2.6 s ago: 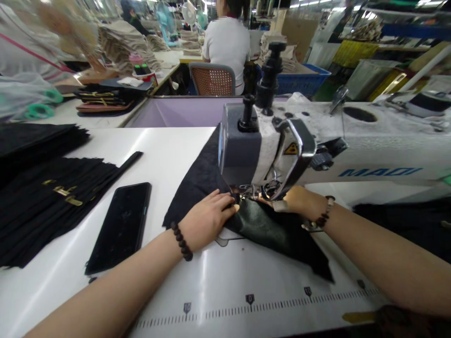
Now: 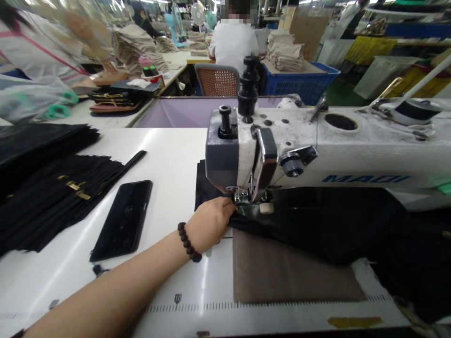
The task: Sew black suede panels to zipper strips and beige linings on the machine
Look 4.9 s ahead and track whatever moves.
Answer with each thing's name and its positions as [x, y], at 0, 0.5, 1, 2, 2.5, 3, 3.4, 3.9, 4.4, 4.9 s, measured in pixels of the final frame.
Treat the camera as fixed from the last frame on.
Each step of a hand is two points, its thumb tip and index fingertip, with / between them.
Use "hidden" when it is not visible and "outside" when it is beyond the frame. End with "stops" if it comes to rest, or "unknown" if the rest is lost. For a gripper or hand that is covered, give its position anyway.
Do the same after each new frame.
black suede panel with zipper: [310, 218] [309, 217] [308, 216] [301, 204] [305, 204] [293, 217] [285, 206] [289, 209] [296, 207] [303, 215]
beige lining piece: [292, 268] [277, 274] [276, 274] hidden hidden hidden hidden hidden hidden hidden

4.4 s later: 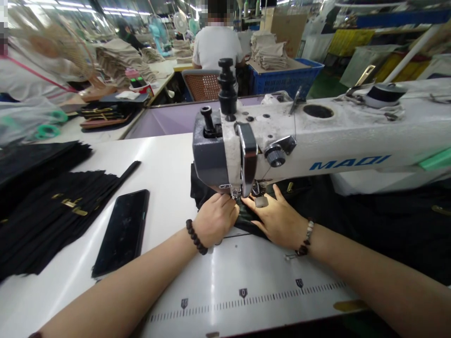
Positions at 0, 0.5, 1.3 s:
black suede panel with zipper: [292, 199] [300, 205] [302, 202]
right hand: [250, 220]/[243, 202] [361, 221]/[345, 193] [317, 221]/[286, 205]

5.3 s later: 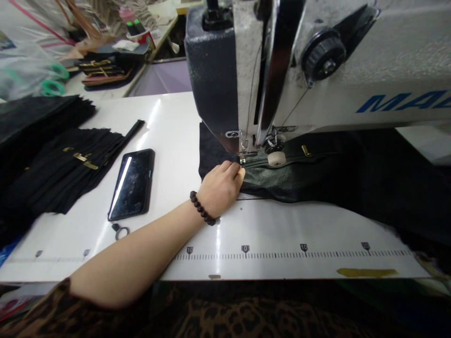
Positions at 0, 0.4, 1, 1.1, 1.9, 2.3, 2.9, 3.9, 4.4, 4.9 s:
black suede panel with zipper: [310, 171] [310, 169] [318, 166] [321, 168] [319, 159] [316, 160] [313, 164] [315, 169] [308, 167] [308, 167]
left hand: [242, 178]/[242, 175] [241, 179]/[242, 175] [235, 162]/[237, 169] [234, 161]/[236, 168] [231, 161]/[233, 171] [231, 161]/[237, 168] [232, 165]/[240, 169] [237, 185]/[243, 175] stops

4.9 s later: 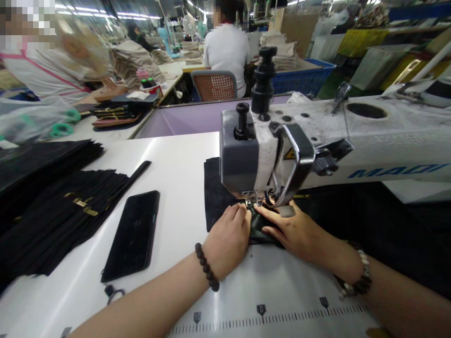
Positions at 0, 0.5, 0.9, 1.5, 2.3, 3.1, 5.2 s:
black suede panel with zipper: [314, 208] [317, 206] [317, 207] [326, 205] [274, 276] [275, 290] [298, 290]
left hand: [246, 228]/[252, 214] [244, 227]/[253, 212] [244, 226]/[254, 211] [244, 222]/[250, 211] [235, 238]/[252, 229] [239, 275]/[261, 266] outside
right hand: [266, 225]/[255, 207] [265, 222]/[255, 206] [264, 221]/[253, 206] [272, 218]/[273, 203] [269, 233]/[257, 213] [280, 255]/[257, 241] outside

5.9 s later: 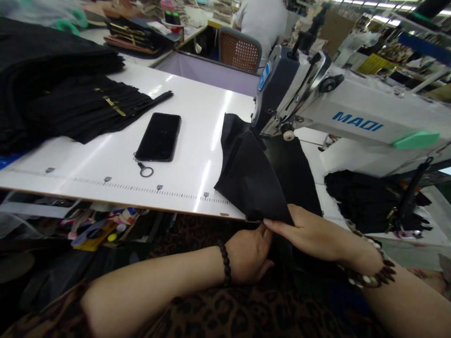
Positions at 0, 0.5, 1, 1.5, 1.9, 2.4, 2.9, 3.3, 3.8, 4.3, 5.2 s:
black suede panel with zipper: [268, 188] [269, 194] [262, 193] [261, 180] [261, 178] [260, 178] [261, 183] [262, 179] [262, 176] [261, 174] [258, 174]
right hand: [264, 220]/[256, 225] [262, 277]/[253, 229] [264, 204]/[256, 186] [258, 203]/[253, 185] [259, 200]/[254, 184] [258, 196]/[254, 181] [263, 202]/[256, 186] [264, 201]/[257, 185] [262, 191]/[257, 177] [262, 184]/[256, 172] [259, 168]/[255, 155]

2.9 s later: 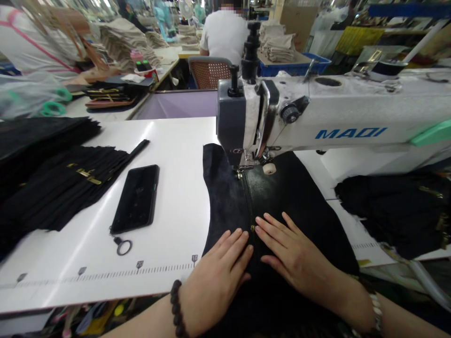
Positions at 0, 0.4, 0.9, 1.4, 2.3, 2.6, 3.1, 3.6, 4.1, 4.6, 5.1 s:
black suede panel with zipper: [259, 223] [259, 217] [259, 213] [257, 210] [254, 210] [253, 209] [256, 208] [257, 206] [255, 208] [255, 205] [253, 195]
left hand: [250, 272]/[256, 251] [253, 269]/[258, 249] [249, 254]/[255, 236] [247, 244]/[253, 227] [243, 217]/[249, 203] [242, 209]/[247, 196] [242, 205]/[249, 192] [240, 208]/[248, 195] [241, 220]/[249, 206] [241, 217]/[249, 203] [241, 200]/[247, 188]
right hand: [266, 252]/[254, 230] [267, 249]/[255, 228] [263, 235]/[252, 216] [260, 225]/[250, 209] [254, 202]/[246, 186] [253, 194]/[245, 181] [249, 173]/[247, 177] [248, 168]/[240, 166] [255, 195]/[247, 178] [255, 191]/[248, 178] [252, 179]/[251, 182]

